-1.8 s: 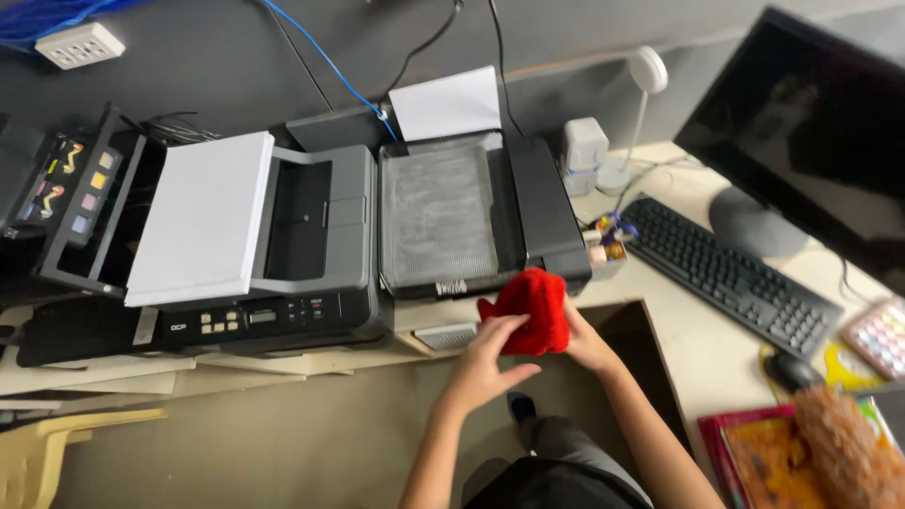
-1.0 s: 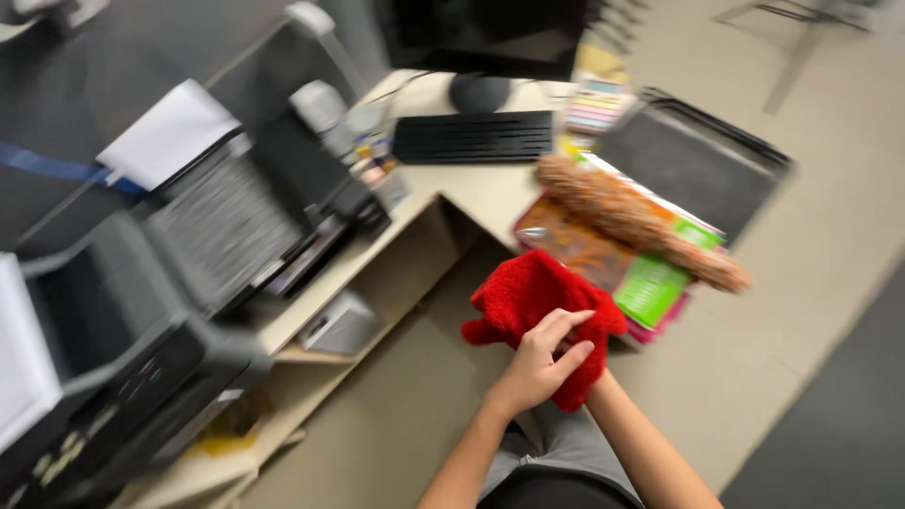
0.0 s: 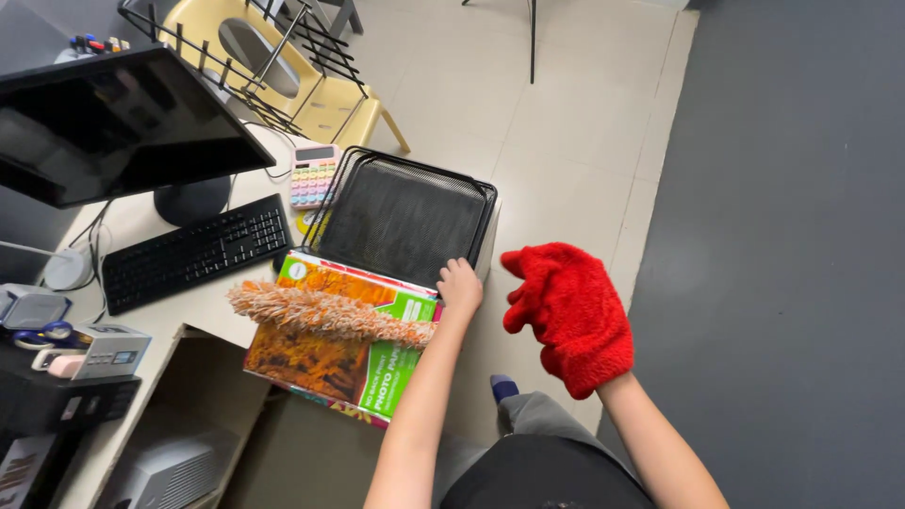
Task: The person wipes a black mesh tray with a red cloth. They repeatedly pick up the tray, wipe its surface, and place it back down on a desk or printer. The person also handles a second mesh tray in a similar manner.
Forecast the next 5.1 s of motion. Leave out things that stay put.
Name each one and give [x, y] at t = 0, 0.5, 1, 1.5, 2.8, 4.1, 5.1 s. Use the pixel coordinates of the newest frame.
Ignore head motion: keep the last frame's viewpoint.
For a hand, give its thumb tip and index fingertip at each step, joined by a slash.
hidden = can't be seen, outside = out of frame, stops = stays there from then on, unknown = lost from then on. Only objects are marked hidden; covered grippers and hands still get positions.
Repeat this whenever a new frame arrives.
red cloth: [573, 314] [575, 302] [569, 296] [558, 298] [547, 299] outside outside
black mesh tray: [407, 222] [410, 221] [409, 221] [404, 224] [450, 171] [306, 451] outside
left hand: [477, 276]/[466, 265] [460, 271]/[458, 260] [455, 275]/[457, 242] [454, 272]/[454, 234] [442, 239]/[450, 205] outside outside
right hand: [538, 312]/[508, 270] [538, 306]/[518, 279] [521, 292]/[507, 251] [521, 299]/[508, 271] [513, 311]/[500, 296] outside outside

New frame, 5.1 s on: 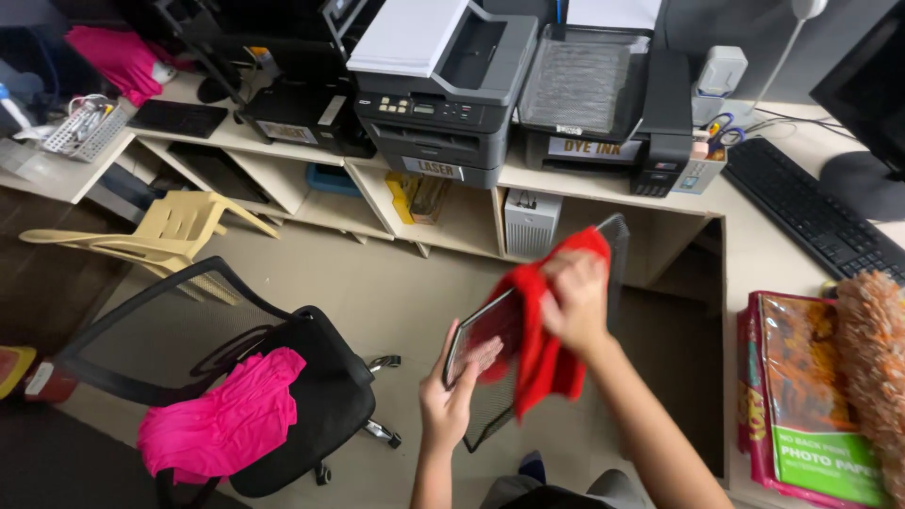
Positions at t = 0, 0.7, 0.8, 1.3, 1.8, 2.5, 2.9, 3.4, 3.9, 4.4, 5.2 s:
red cloth: [549, 318] [581, 295] [577, 293] [585, 276] [557, 294] [511, 314] [522, 271] [582, 246] [528, 322] [610, 271] [591, 324]
black mesh tray: [530, 332] [508, 352] [507, 357] [509, 337] [468, 299] [481, 242] [517, 294] [500, 277] [489, 253] [528, 310] [591, 282]
left hand: [477, 359]/[460, 320] [464, 371]/[469, 341] [491, 359]/[494, 344] [444, 354]/[462, 358] [392, 320]/[411, 325] [408, 294]/[427, 286] [445, 299]/[455, 281] [432, 297]/[449, 308] [414, 289]/[433, 301] [426, 319]/[442, 323] [504, 306]/[497, 282]
right hand: [542, 293]/[547, 271] [583, 248]/[567, 244] [564, 263]/[545, 257] [594, 222]/[577, 224] [575, 253]/[561, 237] [489, 343]/[482, 294] [469, 306]/[475, 273] [553, 242]/[560, 210] [480, 383]/[470, 342] [606, 231]/[597, 206] [525, 325]/[512, 294]

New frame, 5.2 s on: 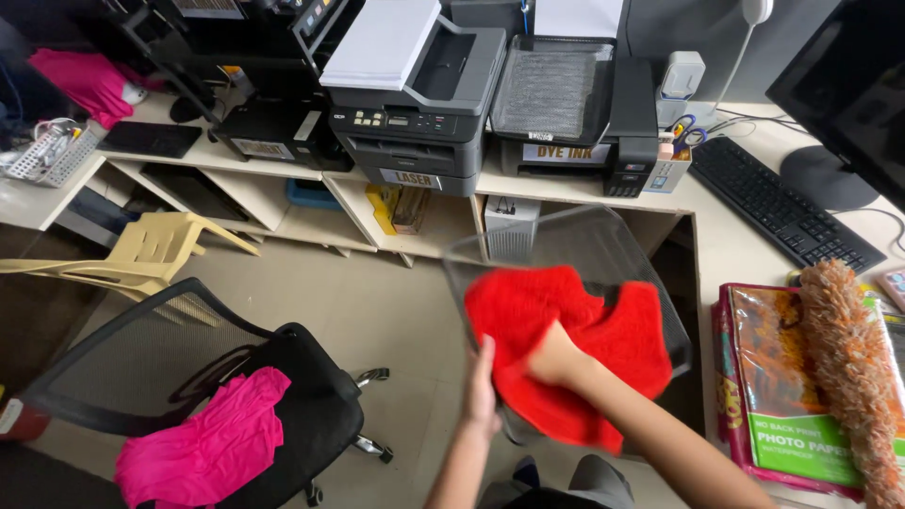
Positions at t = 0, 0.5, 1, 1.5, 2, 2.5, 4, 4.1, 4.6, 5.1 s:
red cloth: [568, 346] [512, 343] [618, 265] [558, 378] [533, 360] [487, 340] [581, 242] [576, 242] [586, 251] [626, 115]
black mesh tray: [566, 304] [510, 276] [469, 288] [468, 295] [468, 300] [517, 318] [528, 313] [523, 312] [516, 220] [543, 97]
left hand: [481, 334]/[473, 308] [423, 317]/[430, 288] [395, 331]/[398, 302] [429, 340]/[427, 308] [449, 339]/[432, 324] [454, 334]/[464, 320] [486, 380]/[471, 301] [483, 368]/[463, 292] [474, 259]/[446, 221] [515, 127]/[492, 117]
right hand: [504, 351]/[489, 321] [478, 411]/[461, 376] [603, 296]/[597, 277] [535, 385]/[529, 368] [525, 343]/[523, 317] [491, 392]/[487, 376] [556, 254]/[554, 226] [552, 251]/[549, 226] [552, 300]/[551, 268] [597, 131]/[597, 113]

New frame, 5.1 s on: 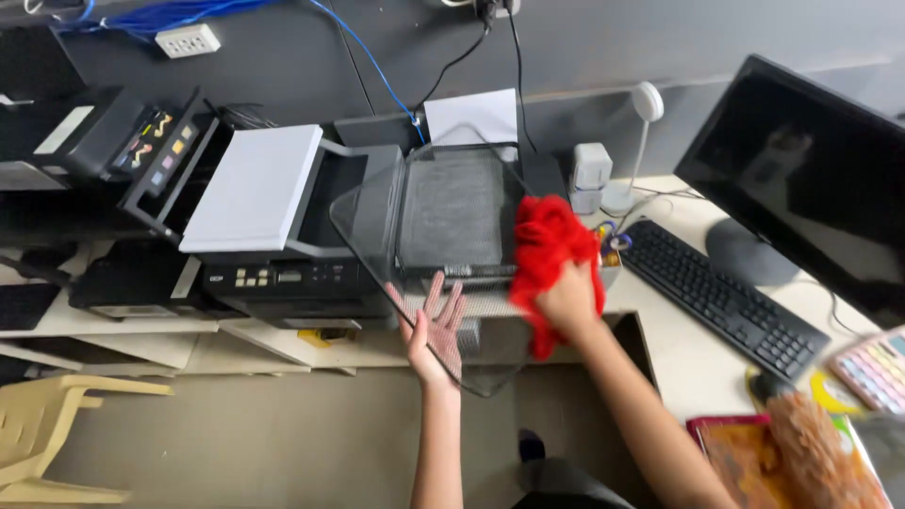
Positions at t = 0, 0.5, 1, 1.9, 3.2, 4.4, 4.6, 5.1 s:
red cloth: [552, 262] [569, 255] [549, 254] [608, 274] outside outside outside outside
black mesh tray: [450, 254] [470, 231] [472, 223] [468, 210] hidden [445, 183] stops
black mesh tray: [882, 460] [882, 460] [882, 460] [882, 460] [882, 460] outside outside outside
left hand: [420, 308]/[392, 283] [406, 225]/[393, 206] [463, 259]/[456, 229] [485, 264]/[482, 224] outside outside outside outside
right hand: [522, 284]/[518, 260] [559, 239]/[555, 230] [540, 239]/[536, 231] [635, 265]/[629, 251] outside outside outside outside

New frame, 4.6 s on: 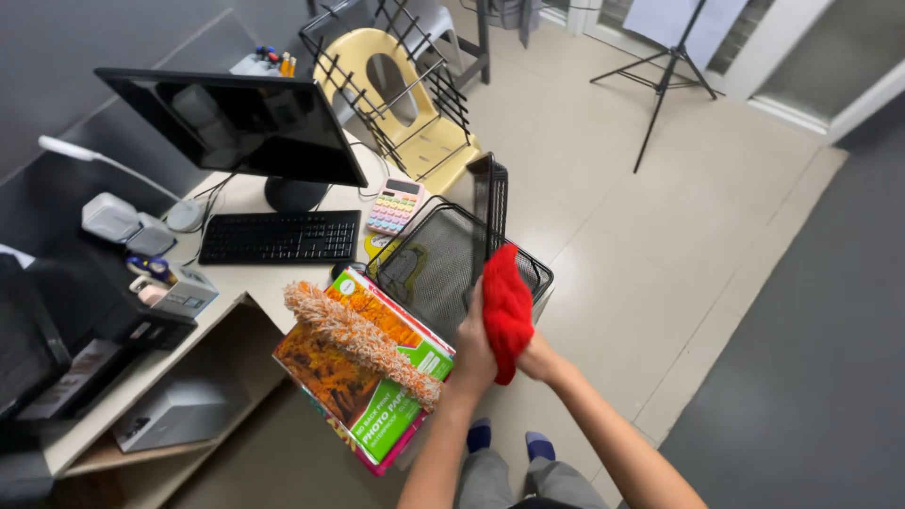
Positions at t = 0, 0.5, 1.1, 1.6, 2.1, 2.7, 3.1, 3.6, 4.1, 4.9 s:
red cloth: [506, 311] [429, 391] outside outside outside outside outside outside outside outside
black mesh tray: [489, 226] [422, 269] [383, 504] outside outside outside outside outside outside outside
left hand: [503, 318]/[480, 271] [404, 478]/[386, 416] outside outside outside outside outside outside outside outside
right hand: [501, 325]/[498, 296] [406, 474]/[387, 435] outside outside outside outside outside outside outside outside

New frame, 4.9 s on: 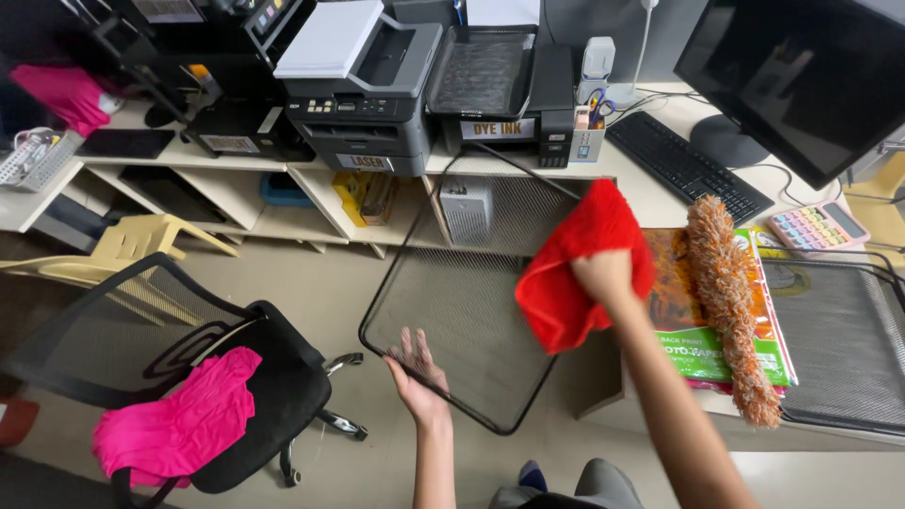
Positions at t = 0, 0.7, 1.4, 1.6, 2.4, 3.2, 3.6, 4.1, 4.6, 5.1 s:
red cloth: [587, 269] [559, 307] [544, 297] [532, 311] [563, 301] [565, 352] [516, 339] [495, 275] [526, 167] [479, 133]
black mesh tray: [478, 290] [493, 294] [574, 298] [563, 307] [561, 356] [476, 284] [508, 270] [509, 257] [459, 135] [457, 79]
left hand: [384, 359]/[396, 337] [390, 300]/[442, 279] [486, 328]/[515, 313] [469, 330]/[495, 316] [504, 392]/[481, 326] [450, 332]/[420, 284] [453, 310]/[446, 284] [446, 279]/[448, 262] [433, 172]/[423, 157] [412, 100]/[413, 94]
right hand: [578, 244]/[587, 213] [572, 349]/[548, 321] [493, 287]/[496, 274] [483, 319]/[477, 287] [518, 285]/[516, 270] [542, 380]/[543, 343] [506, 320]/[499, 312] [460, 299]/[458, 265] [499, 174]/[503, 158] [470, 170]/[463, 153]

